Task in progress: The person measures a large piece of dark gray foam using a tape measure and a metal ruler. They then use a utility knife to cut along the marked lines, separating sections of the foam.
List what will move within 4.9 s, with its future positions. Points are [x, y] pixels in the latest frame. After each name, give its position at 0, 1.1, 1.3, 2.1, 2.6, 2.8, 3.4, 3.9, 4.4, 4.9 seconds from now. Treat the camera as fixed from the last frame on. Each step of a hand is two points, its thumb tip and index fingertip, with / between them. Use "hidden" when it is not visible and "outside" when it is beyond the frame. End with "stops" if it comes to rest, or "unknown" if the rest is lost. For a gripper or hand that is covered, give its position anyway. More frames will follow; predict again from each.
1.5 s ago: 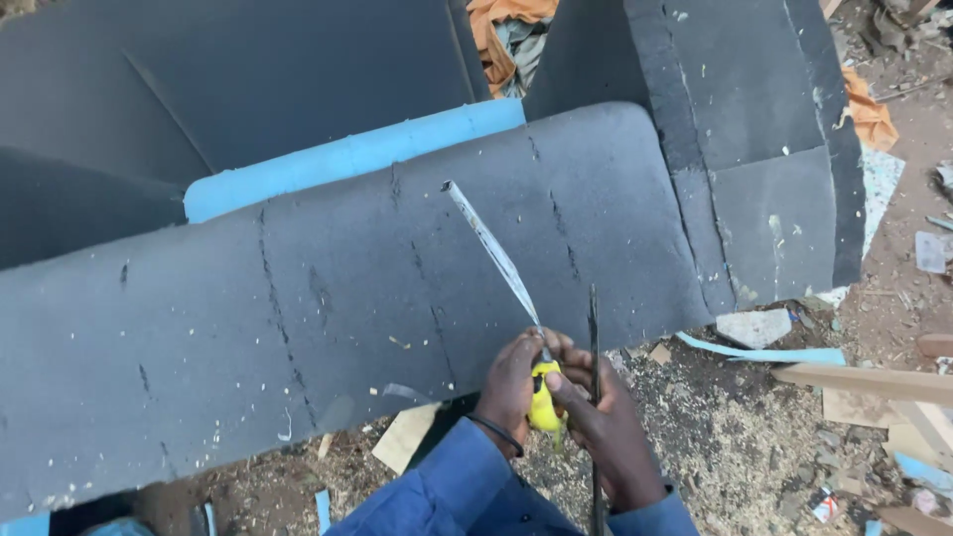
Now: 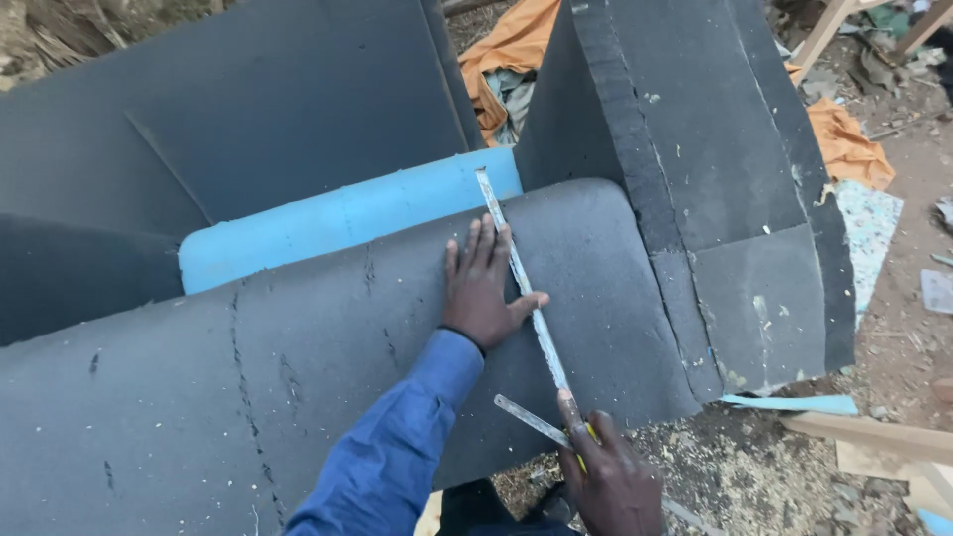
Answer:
yellow tape measure: [581, 444] [582, 489] [583, 488] [576, 464] [570, 460] [569, 459] [570, 464] [573, 469] [576, 470] [567, 453]
long thin metal blade: [596, 457] [613, 508] [613, 510] [620, 299] [560, 271] [544, 261] [603, 425] [623, 506] [620, 480] [582, 483]
left hand: [548, 295]/[505, 225] [569, 370]/[518, 259] [565, 380]/[518, 261] [562, 383]/[517, 262] [560, 379]/[518, 262] [559, 380]/[518, 262] [553, 379]/[517, 264] [559, 385]/[515, 263] [559, 356]/[515, 264] [533, 289]/[510, 252]
right hand: [563, 447]/[562, 397] [568, 496]/[570, 452] [565, 492]/[569, 450] [618, 310]/[621, 292] [553, 267]/[552, 240] [532, 261]/[527, 233] [562, 368]/[547, 340] [608, 508]/[589, 460] [614, 492]/[619, 478] [559, 472]/[562, 426]

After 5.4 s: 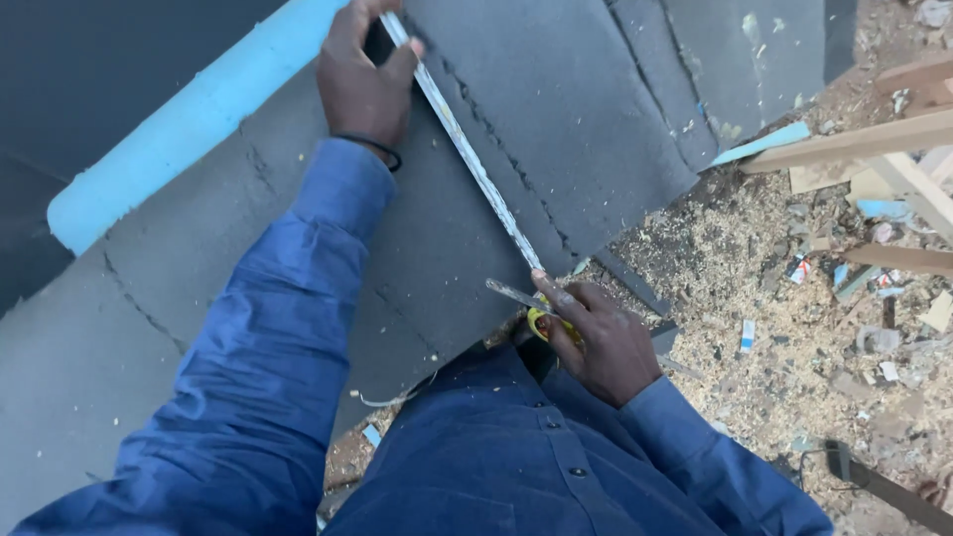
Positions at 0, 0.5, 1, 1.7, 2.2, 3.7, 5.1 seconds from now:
yellow tape measure: [548, 317] [523, 384] [521, 427] [489, 425] [439, 395] [426, 379] [419, 361]
long thin metal blade: [584, 325] [553, 378] [548, 429] [524, 435] [479, 414] [465, 402] [451, 371]
left hand: [416, 41]/[397, 5] [354, 140]/[345, 147] [367, 227]/[357, 228] [302, 201]/[256, 153] [253, 154]/[211, 123] [274, 171]/[231, 125] [363, 255]/[248, 145]
right hand: [549, 321]/[540, 276] [521, 378]/[505, 342] [515, 431]/[497, 403] [488, 431]/[466, 392] [442, 415]/[420, 369] [431, 397]/[407, 355] [414, 366]/[394, 324]

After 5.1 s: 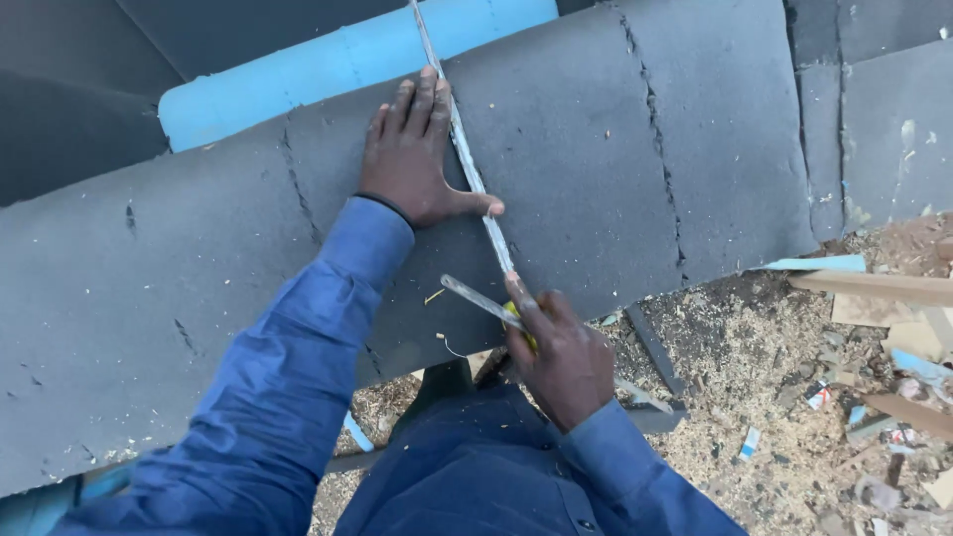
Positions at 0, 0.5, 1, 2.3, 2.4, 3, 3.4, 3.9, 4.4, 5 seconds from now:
yellow tape measure: [520, 322] [525, 377] [525, 364] [527, 358] [527, 359] [528, 361] [529, 363] [521, 356] [455, 436] [396, 489]
long thin metal blade: [548, 341] [559, 404] [558, 391] [534, 209] [541, 222] [608, 449] [623, 402] [564, 398] [507, 468] [443, 514]
left hand: [502, 210]/[446, 81] [497, 229]/[445, 82] [491, 223]/[469, 133] [495, 243]/[465, 143] [496, 242]/[465, 143] [495, 240]/[464, 141] [490, 206]/[463, 141] [475, 125]/[463, 68] [328, 117]/[283, 62] [324, 318]/[317, 315]
right hand: [511, 325]/[510, 280] [525, 394]/[521, 351] [526, 387]/[522, 346] [503, 179]/[489, 152] [515, 198]/[496, 171] [599, 455]/[588, 419] [617, 385]/[598, 355] [520, 379]/[523, 324] [459, 443]/[452, 403] [397, 505]/[381, 453]

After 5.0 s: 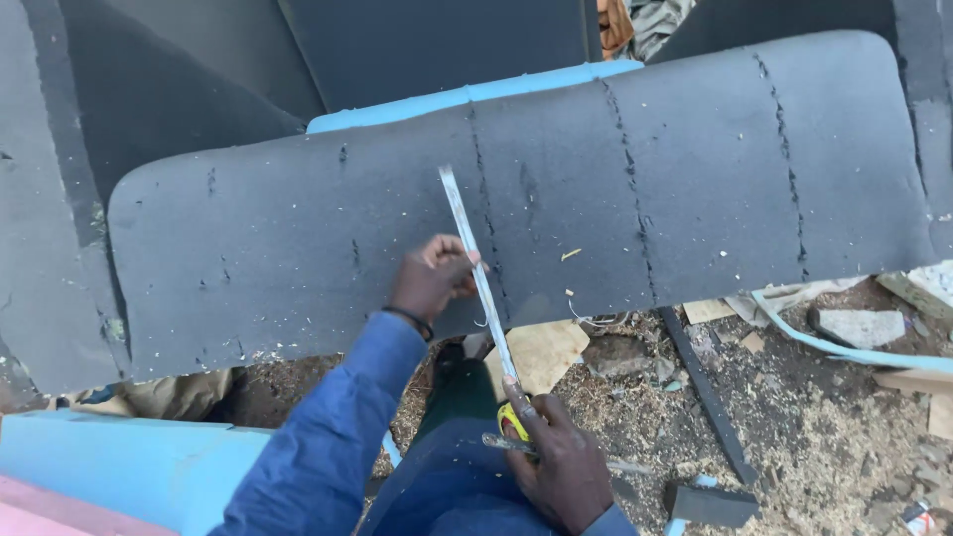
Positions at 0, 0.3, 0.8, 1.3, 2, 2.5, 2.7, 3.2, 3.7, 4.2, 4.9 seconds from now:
yellow tape measure: [515, 423] [470, 406] [372, 367] [348, 336] [357, 346] [347, 348] [357, 352] [367, 390] [359, 374] [355, 371] [350, 360]
long thin metal blade: [560, 454] [512, 438] [395, 400] [340, 358] [354, 361] [346, 360] [359, 367] [391, 428] [392, 421] [394, 421] [372, 262]
left hand: [475, 257]/[468, 255] [421, 232]/[416, 240] [337, 142]/[333, 136] [360, 130]/[361, 107] [364, 140]/[372, 129] [362, 142]/[368, 129] [364, 142]/[370, 131] [366, 138]/[368, 127] [345, 172]/[351, 118] [368, 271]/[329, 188] [370, 336]/[341, 211]
right hand: [511, 443]/[508, 383] [467, 435]/[459, 365] [355, 378]/[362, 329] [309, 348]/[324, 273] [318, 346]/[337, 283] [308, 346]/[325, 285] [313, 347]/[340, 295] [355, 406]/[365, 356] [360, 404]/[367, 349] [365, 405]/[370, 351] [379, 248]/[398, 242]

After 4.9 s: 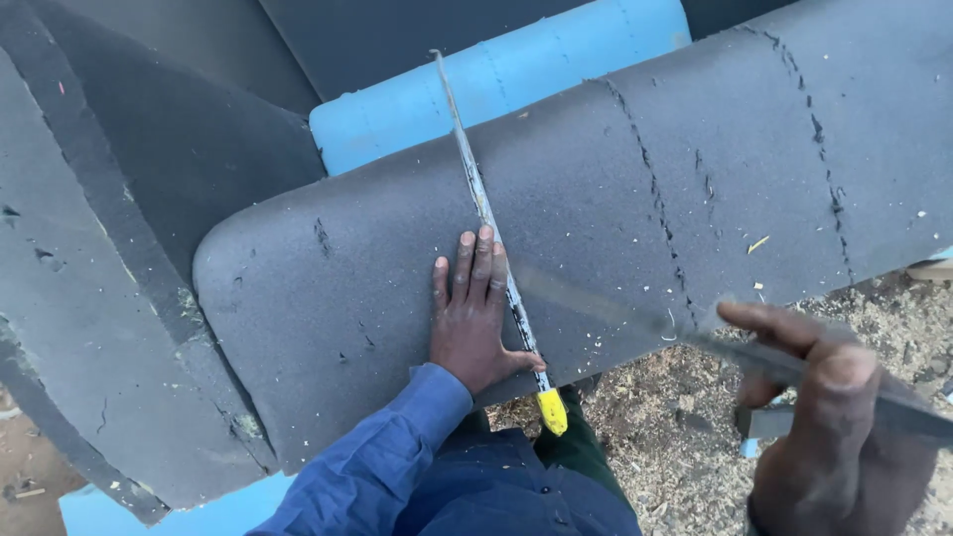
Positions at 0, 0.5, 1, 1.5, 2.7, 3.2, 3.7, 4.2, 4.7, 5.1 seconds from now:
yellow tape measure: [552, 411] [551, 411] [549, 410] [552, 409] [546, 383] [540, 398] stops
long thin metal blade: [752, 357] [581, 314] [593, 375] [630, 486] [567, 379] [556, 369] [561, 329] [545, 58] [496, 71] [554, 151]
left hand: [542, 371]/[499, 245] [543, 370]/[499, 245] [542, 372]/[498, 247] [542, 370]/[499, 246] [502, 214]/[483, 142] [491, 189]/[458, 129] [488, 195]/[452, 130] stops
right hand: [836, 361]/[737, 314] [562, 307]/[552, 270] [579, 372]/[573, 329] [646, 525]/[628, 474] [540, 356]/[518, 300] [539, 358]/[522, 298] [543, 313]/[532, 295] [509, 47]/[512, 55] [478, 71]/[473, 79] [527, 130]/[528, 133]

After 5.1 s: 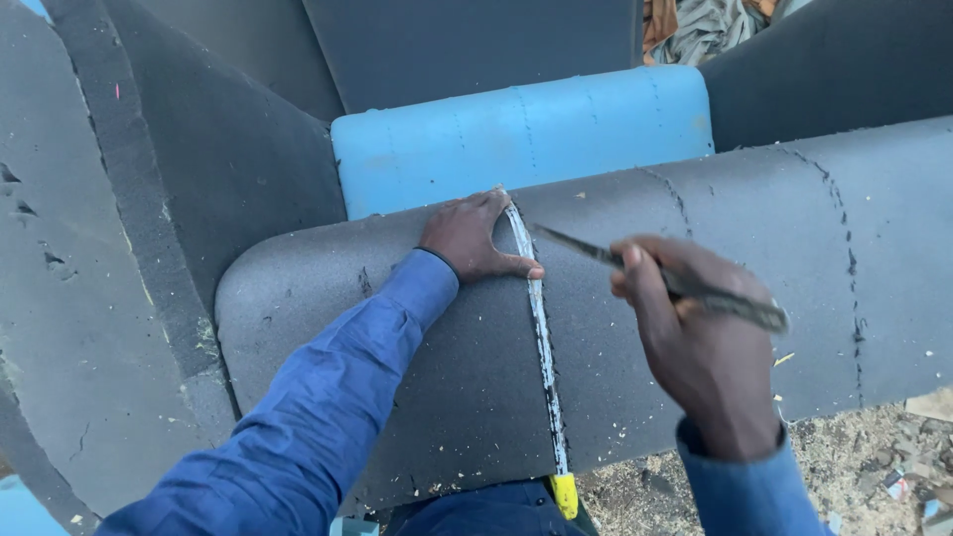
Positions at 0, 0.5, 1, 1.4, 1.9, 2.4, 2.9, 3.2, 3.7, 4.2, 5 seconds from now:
yellow tape measure: [564, 494] [565, 498] [569, 488] [547, 523] [501, 501] [487, 484] [486, 494] [484, 501] [473, 496] [434, 500] outside
long thin metal blade: [655, 274] [683, 494] [591, 533] outside outside outside outside outside outside [453, 535] outside
left hand: [542, 276]/[506, 194] [531, 218]/[508, 204] [529, 200]/[504, 193] [514, 253]/[491, 245] [481, 382]/[462, 375] [476, 379]/[461, 377] [475, 379]/[457, 383] [476, 382]/[458, 387] [475, 385]/[463, 383] [450, 379]/[437, 380] [362, 326]/[360, 309]
right hand: [634, 251]/[625, 246] [652, 468]/[633, 475] [546, 513]/[569, 448] [531, 532]/[548, 471] outside/[494, 484] outside/[486, 478] [481, 533]/[491, 477] [485, 535]/[488, 476] [470, 529]/[478, 461] [427, 524]/[448, 465] outside/[382, 525]

